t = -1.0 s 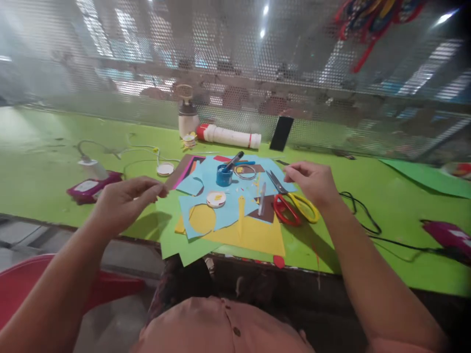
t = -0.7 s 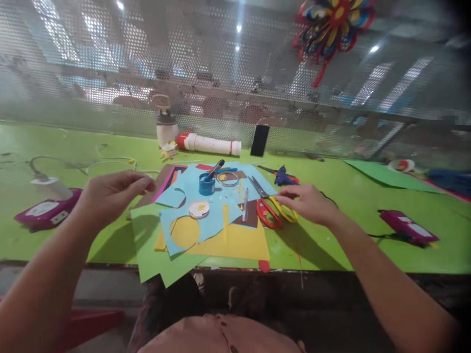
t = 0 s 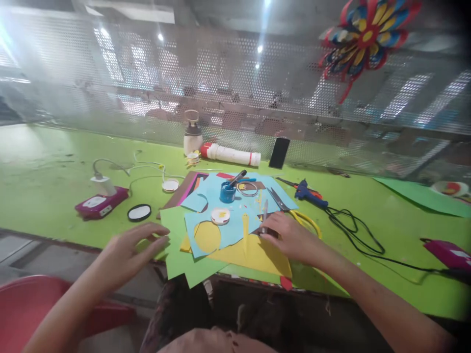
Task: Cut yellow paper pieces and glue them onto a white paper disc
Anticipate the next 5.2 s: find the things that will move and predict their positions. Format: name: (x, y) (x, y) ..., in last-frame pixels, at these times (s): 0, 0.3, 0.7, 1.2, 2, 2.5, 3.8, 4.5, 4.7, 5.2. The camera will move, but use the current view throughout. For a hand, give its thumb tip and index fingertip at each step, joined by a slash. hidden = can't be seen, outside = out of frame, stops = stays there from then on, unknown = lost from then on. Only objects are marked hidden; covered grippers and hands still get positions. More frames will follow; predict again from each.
white paper disc with yellow pieces: (221, 215) (221, 215) (221, 215) (220, 216) (223, 219) (232, 221) (236, 212) stops
yellow paper strip: (246, 231) (246, 231) (246, 231) (243, 227) (246, 216) stops
left hand: (167, 237)/(168, 234) (179, 232)/(181, 231) (207, 217)/(204, 208) (222, 223)/(221, 215) (223, 225)/(223, 217) (232, 230)/(233, 217) (238, 221)/(236, 209) (237, 220)/(239, 209) (237, 220)/(239, 206) (239, 215)/(245, 206)
right hand: (263, 233)/(262, 230) (250, 230)/(256, 229) (241, 236)/(247, 230) (246, 236)/(250, 230) (250, 225)/(250, 227) (241, 218)/(247, 223) (246, 216)/(249, 218) (244, 208)/(246, 201) stops

